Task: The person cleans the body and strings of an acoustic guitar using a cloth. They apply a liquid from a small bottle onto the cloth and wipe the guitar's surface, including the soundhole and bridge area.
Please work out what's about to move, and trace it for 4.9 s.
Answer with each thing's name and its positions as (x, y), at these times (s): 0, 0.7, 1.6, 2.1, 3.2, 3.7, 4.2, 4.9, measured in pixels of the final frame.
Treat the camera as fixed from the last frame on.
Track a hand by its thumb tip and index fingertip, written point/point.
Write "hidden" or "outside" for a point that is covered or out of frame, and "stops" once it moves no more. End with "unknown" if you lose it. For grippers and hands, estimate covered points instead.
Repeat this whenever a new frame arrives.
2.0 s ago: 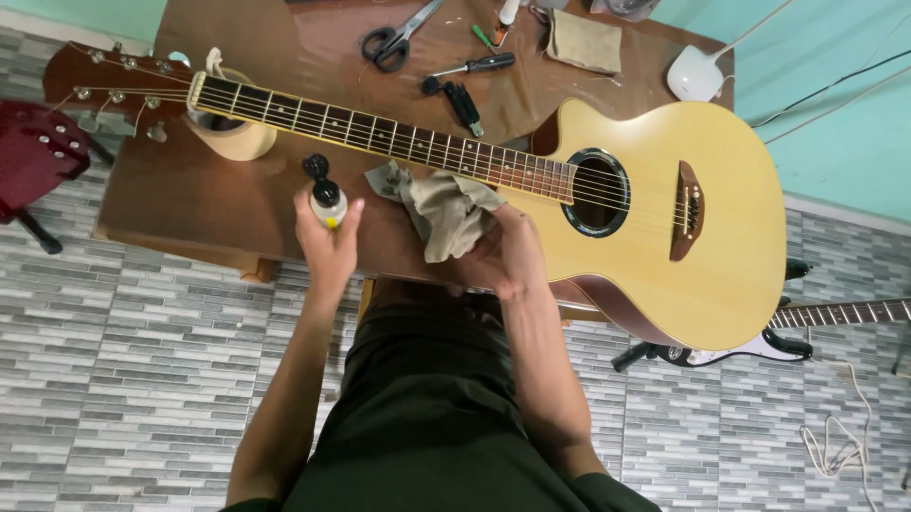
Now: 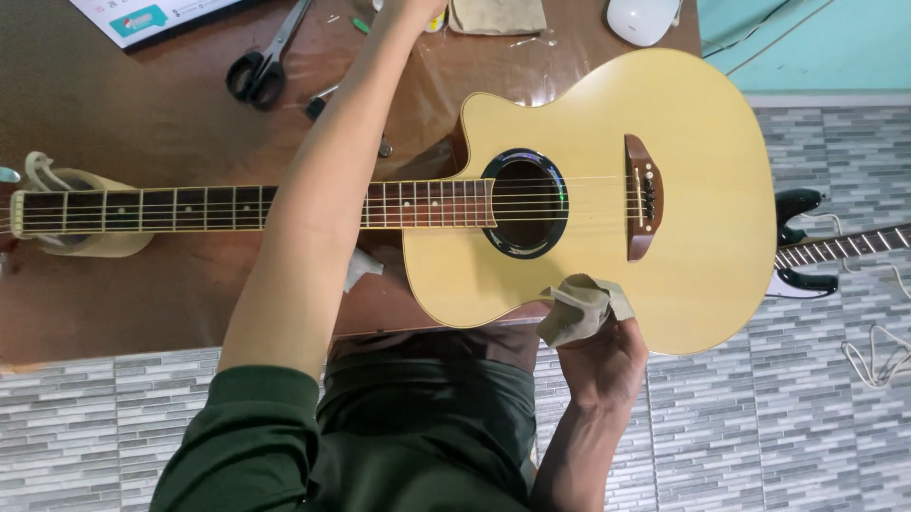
beige-grey cloth: (581, 309) (581, 307) (598, 211) (540, 218) (649, 234) (583, 230) (587, 241) (522, 356)
left hand: (507, 30)/outside (570, 331)/(584, 245) (392, 321)/(389, 310) (306, 298)/(302, 296) (374, 315)/(373, 312) (377, 319)/(375, 316) (376, 323)/(375, 320) (502, 360)/(493, 308)
right hand: (625, 300)/(600, 284) (609, 306)/(575, 281) (593, 261)/(600, 221) (564, 229)/(548, 223) (687, 236)/(683, 238) (578, 220)/(572, 222) (585, 218)/(582, 219) (535, 338)/(543, 321)

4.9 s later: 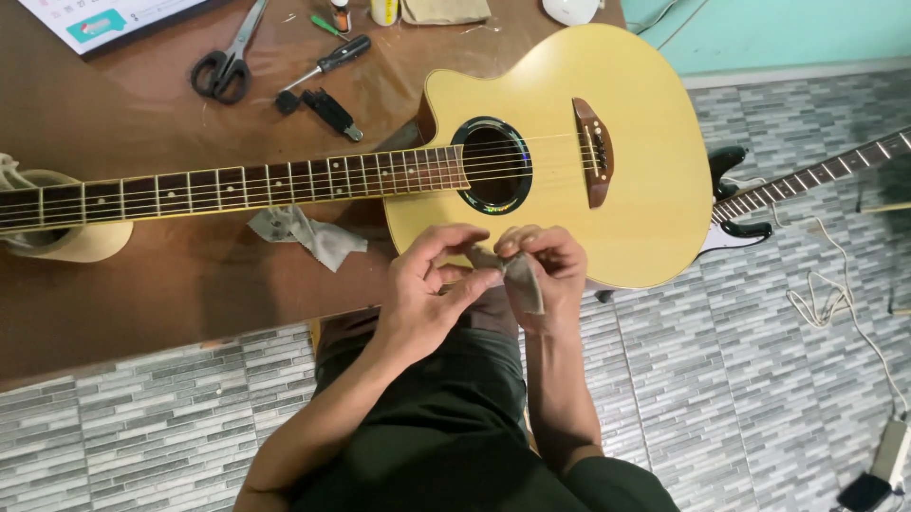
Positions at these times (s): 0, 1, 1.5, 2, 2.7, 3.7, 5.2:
beige-grey cloth: (515, 276) (507, 256) (564, 169) (545, 163) (527, 163) (507, 164) (593, 142)
left hand: (498, 275)/(484, 233) (497, 207)/(470, 254) (551, 159)/(534, 160) (481, 165)/(468, 159) (438, 262)/(425, 250) stops
right hand: (524, 261)/(528, 248) (548, 232)/(536, 237) (585, 161)/(596, 158) (562, 167)/(564, 167) (550, 170)/(544, 174) (529, 177)/(534, 172) (562, 161)/(561, 165)

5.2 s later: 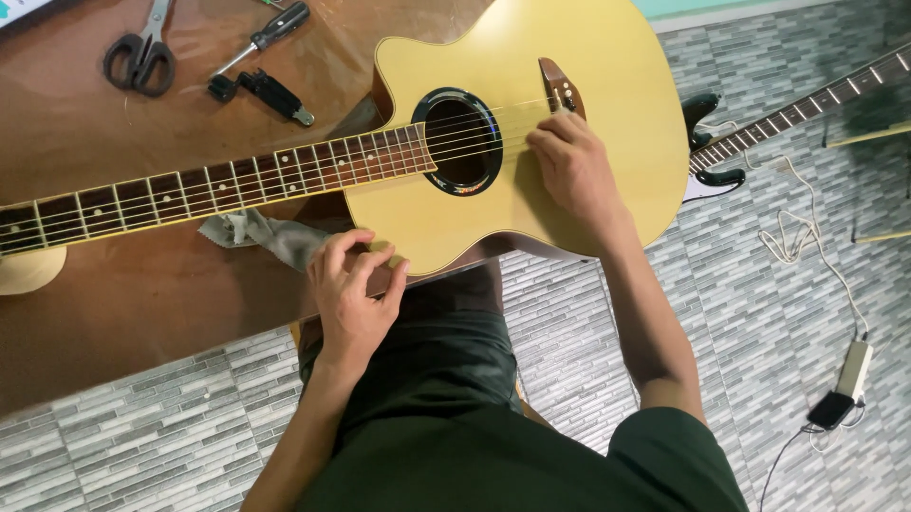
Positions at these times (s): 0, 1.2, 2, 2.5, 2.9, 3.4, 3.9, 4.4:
beige-grey cloth: (561, 114) (543, 152) (511, 175) (470, 230) (488, 252) (547, 122) (533, 118) (493, 132)
left hand: (407, 260)/(391, 250) (405, 259)/(390, 251) (414, 264)/(400, 253) (482, 210)/(491, 211) (502, 228)/(455, 238) (530, 122)/(516, 112) (518, 147)/(528, 135) (463, 262)/(453, 258)
right hand: (530, 137)/(529, 141) (551, 144)/(558, 129) (527, 173)/(527, 166) (500, 256)/(517, 245) (476, 250)/(483, 259) (529, 151)/(528, 142) (545, 144)/(535, 140) (507, 141)/(508, 142)

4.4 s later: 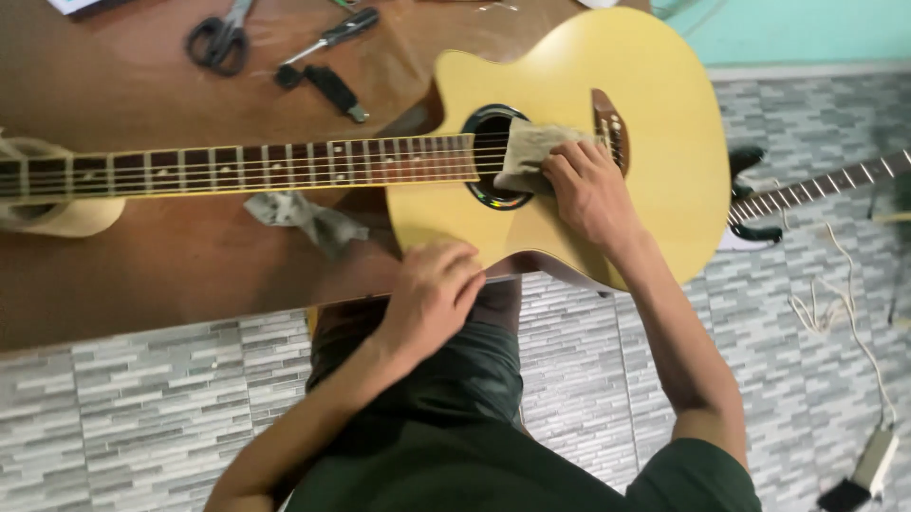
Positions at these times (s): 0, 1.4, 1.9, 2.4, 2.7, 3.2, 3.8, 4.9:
beige-grey cloth: (535, 154) (18, 190) (430, 197) (570, 173) (568, 175) (566, 162) (642, 192) (600, 158)
left hand: (487, 274)/(478, 269) (177, 287)/(171, 286) (142, 211)/(147, 205) (149, 187)/(150, 194) (150, 189)/(156, 194) (150, 190)/(154, 193) (223, 247)/(183, 235) (621, 130)/(610, 119)
right hand: (547, 165)/(549, 166) (62, 220)/(41, 210) (479, 197)/(446, 183) (580, 156)/(574, 155) (579, 152)/(573, 154) (595, 152)/(594, 159) (662, 187)/(666, 181) (604, 167)/(601, 156)

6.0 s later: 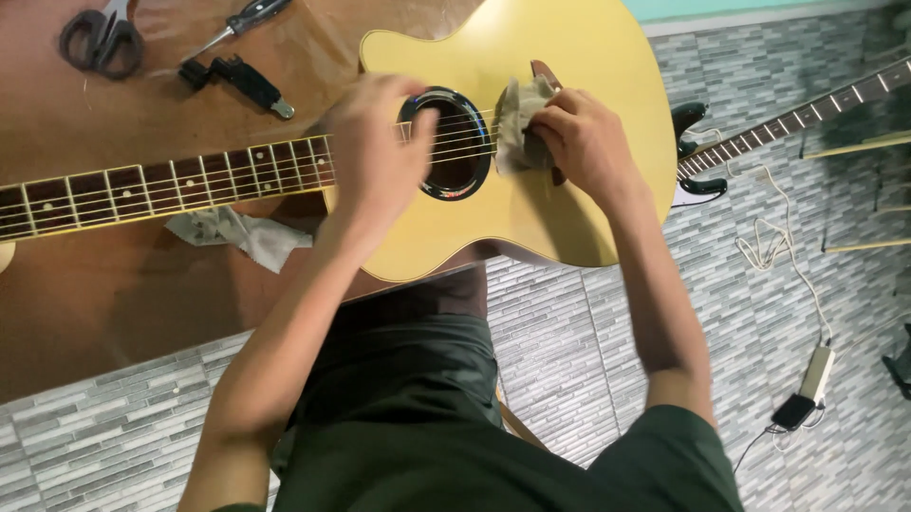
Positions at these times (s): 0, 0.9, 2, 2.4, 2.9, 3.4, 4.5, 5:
beige-grey cloth: (522, 125) (501, 135) (359, 149) (100, 205) outside (115, 218) (503, 155) (494, 179)
left hand: (430, 109)/(424, 92) (70, 242)/(34, 242) outside outside outside outside outside (0, 249)/outside
right hand: (540, 124)/(535, 122) (532, 140)/(521, 135) (370, 144)/(368, 136) (107, 187)/(98, 184) outside (167, 236)/(173, 233) (542, 150)/(532, 134) (500, 170)/(497, 166)

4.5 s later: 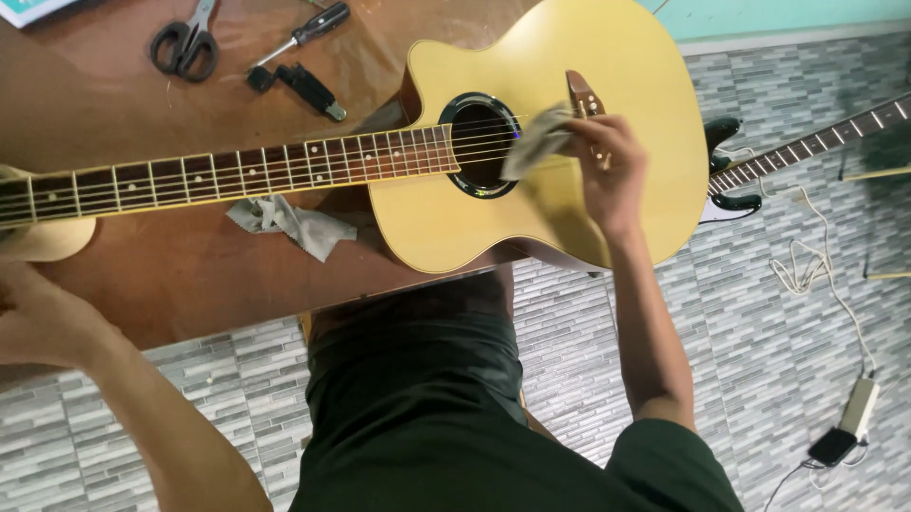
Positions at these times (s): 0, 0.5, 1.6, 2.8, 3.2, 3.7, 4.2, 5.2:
beige-grey cloth: (538, 141) (528, 164) (564, 158) (512, 169) (556, 161) (543, 158) (528, 160) (551, 143)
left hand: (4, 272)/(17, 296) (79, 219)/(38, 233) unknown
right hand: (576, 136)/(567, 120) (534, 156)/(531, 153) (583, 145)/(580, 141) (524, 155)/(523, 148) (578, 148)/(573, 141) (555, 146)/(557, 148) (551, 147)/(549, 149) (548, 154)/(551, 139)

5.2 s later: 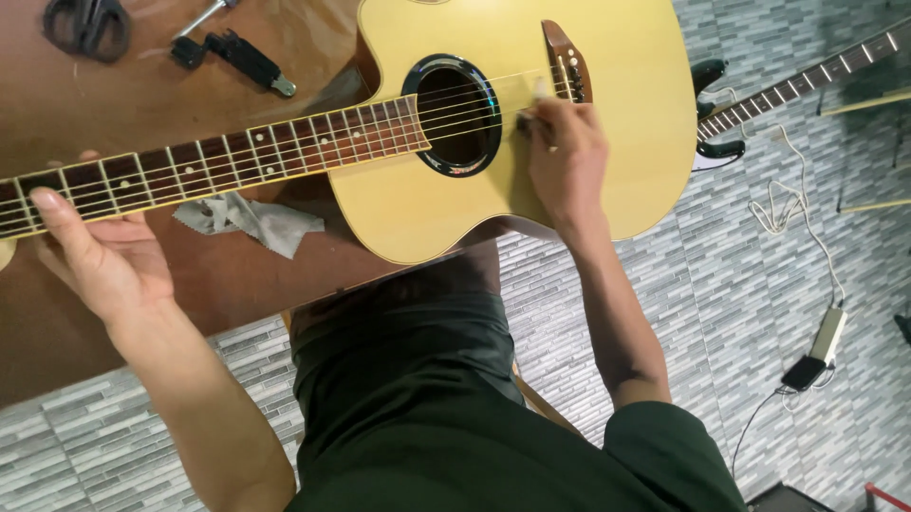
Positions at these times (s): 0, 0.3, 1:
beige-grey cloth: (534, 111) (515, 122) (555, 143)
left hand: (44, 198)/(32, 172) (51, 196)/(34, 173) (478, 161)/(477, 142)
right hand: (531, 123)/(533, 107) (521, 125)/(522, 118) (549, 138)/(565, 118)

